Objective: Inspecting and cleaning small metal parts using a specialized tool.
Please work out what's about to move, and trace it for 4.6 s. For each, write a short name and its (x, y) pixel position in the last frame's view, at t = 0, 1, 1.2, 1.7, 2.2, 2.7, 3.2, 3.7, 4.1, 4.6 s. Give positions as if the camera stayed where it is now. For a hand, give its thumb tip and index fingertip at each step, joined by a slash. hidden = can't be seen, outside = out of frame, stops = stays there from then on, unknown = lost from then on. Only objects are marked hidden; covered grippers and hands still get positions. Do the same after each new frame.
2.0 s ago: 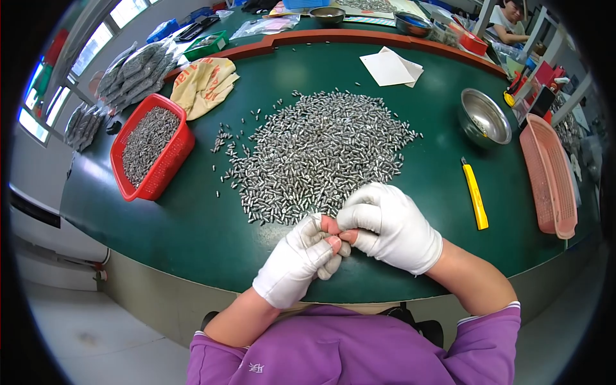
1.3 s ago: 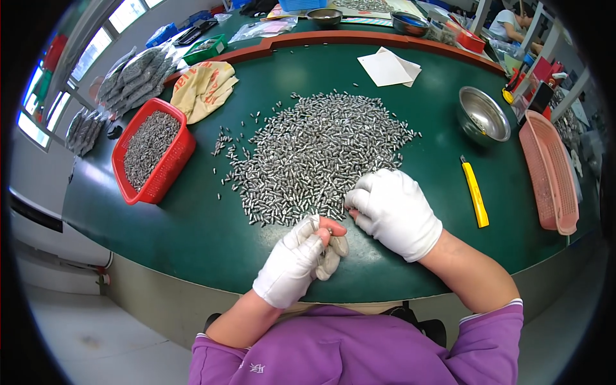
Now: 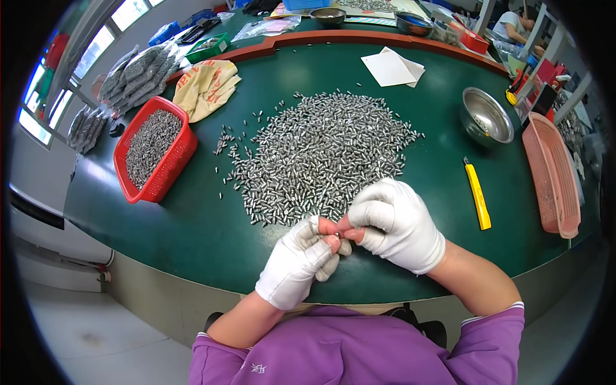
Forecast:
right hand: (349, 237)/(351, 222) (350, 231)/(353, 216) (348, 241)/(348, 225) (353, 227)/(350, 217) (345, 241)/(348, 228) (367, 209)/(366, 204) (364, 217)/(364, 210) (360, 217)/(358, 206) (369, 203)/(370, 198) (371, 215)/(368, 207)

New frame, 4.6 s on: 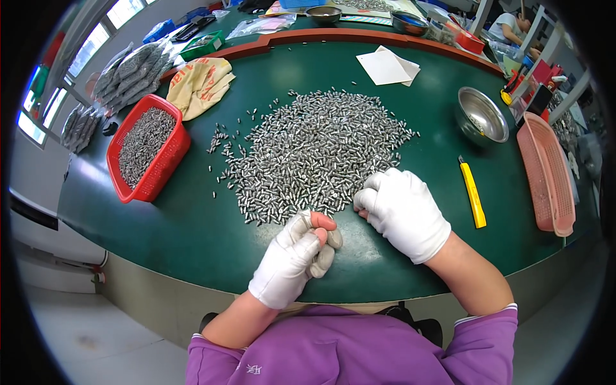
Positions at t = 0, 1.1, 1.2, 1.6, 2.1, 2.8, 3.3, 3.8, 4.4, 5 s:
right hand: (366, 213)/(363, 205) (352, 220)/(354, 211) (344, 233)/(346, 221) (360, 207)/(359, 197) (360, 207)/(361, 198) (354, 210)/(349, 200) (357, 212)/(357, 205) (347, 226)/(347, 215) (349, 221)/(351, 209) (351, 212)/(347, 203)

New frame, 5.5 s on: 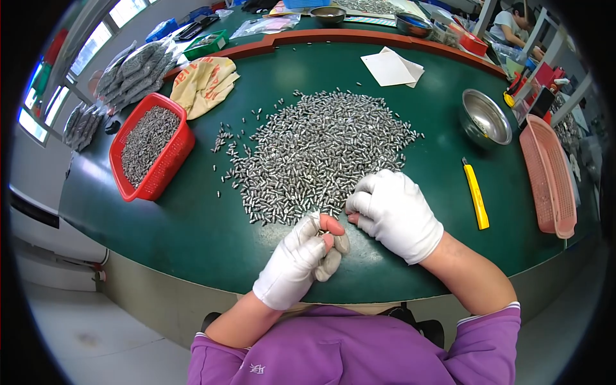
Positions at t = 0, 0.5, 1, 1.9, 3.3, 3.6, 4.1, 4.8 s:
handful of small metal parts: (325, 239) (327, 237) (330, 240) (325, 243) (318, 247) (316, 249) (312, 242) (318, 236)
left hand: (328, 232)/(339, 229) (340, 235)/(340, 233) (333, 232)/(335, 238) (323, 230)/(331, 232) (314, 228)/(322, 237) (319, 238)/(320, 229) (317, 231)/(315, 223) (324, 225)/(329, 219)
right hand: (355, 216)/(357, 209) (346, 244)/(348, 229) (368, 204)/(370, 197) (356, 236)/(344, 228) (370, 203)/(376, 195) (353, 208)/(359, 196) (347, 207)/(344, 195) (351, 210)/(353, 200)

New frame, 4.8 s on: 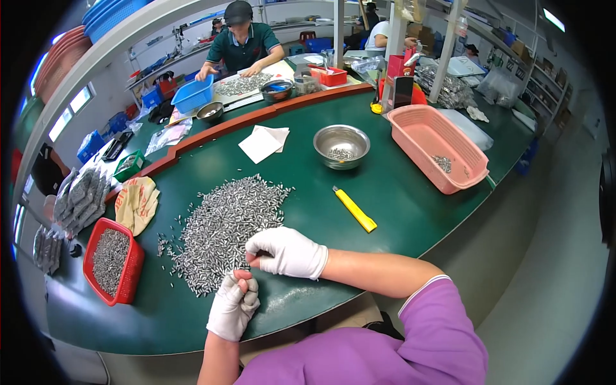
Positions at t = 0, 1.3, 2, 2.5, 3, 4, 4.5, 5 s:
left hand: (241, 281)/(245, 276) (237, 280)/(244, 280) (246, 279)/(250, 280) (243, 285)/(247, 286) (240, 284)/(244, 283) (244, 282)/(246, 283) (250, 282)/(255, 281) (250, 281)/(258, 282)
right hand: (254, 265)/(252, 257) (257, 285)/(252, 275) (262, 285)/(257, 276) (260, 289)/(257, 281) (270, 244)/(265, 238) (265, 267)/(264, 262) (261, 280)/(258, 273) (276, 257)/(270, 254)

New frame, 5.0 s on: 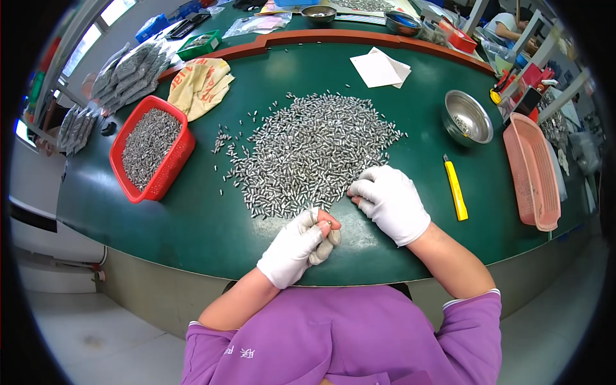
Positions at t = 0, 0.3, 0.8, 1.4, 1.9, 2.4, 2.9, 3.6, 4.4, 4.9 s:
handful of small metal parts: (326, 230) (326, 233) (327, 231) (321, 236) (320, 235) (318, 233) (317, 224) (338, 225) (329, 214) (332, 206)
left hand: (328, 222)/(333, 225) (327, 223)/(333, 226) (327, 223)/(332, 222) (322, 224)/(328, 226) (321, 223)/(325, 227) (320, 223)/(324, 226) (319, 223)/(320, 221) (347, 213)/(353, 219) (332, 213)/(339, 209) (332, 201)/(338, 201)
right hand: (358, 201)/(355, 195) (363, 192)/(363, 187) (354, 208)/(351, 199) (340, 232)/(343, 226) (338, 232)/(339, 223) (354, 205)/(356, 200) (375, 192)/(374, 188) (365, 177)/(363, 169) (348, 195)/(351, 184) (343, 208)/(344, 193)

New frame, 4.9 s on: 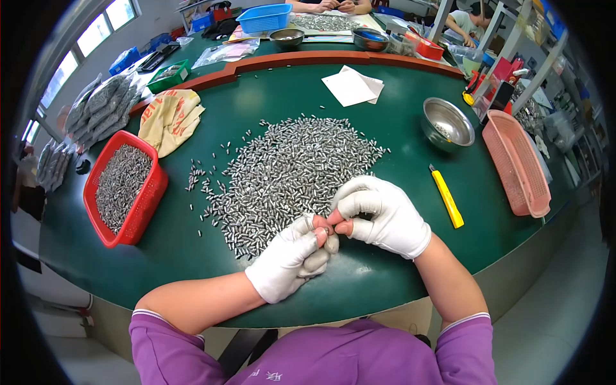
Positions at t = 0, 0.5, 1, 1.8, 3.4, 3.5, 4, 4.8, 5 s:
yellow utility knife: (448, 196) (448, 196) (448, 196) (448, 196) (448, 196) (448, 196) (448, 196) (406, 269) (382, 306)
small silver metal pin: hidden hidden hidden hidden (305, 219) (302, 218) (288, 209) (325, 280) (326, 282)
right hand: (336, 236)/(335, 220) (336, 236)/(336, 223) (336, 233)/(338, 218) (331, 240)/(328, 222) (314, 224)/(317, 213) (313, 225)/(312, 214) (330, 200)/(325, 182) (419, 289)/(414, 260) (381, 324)/(386, 284)

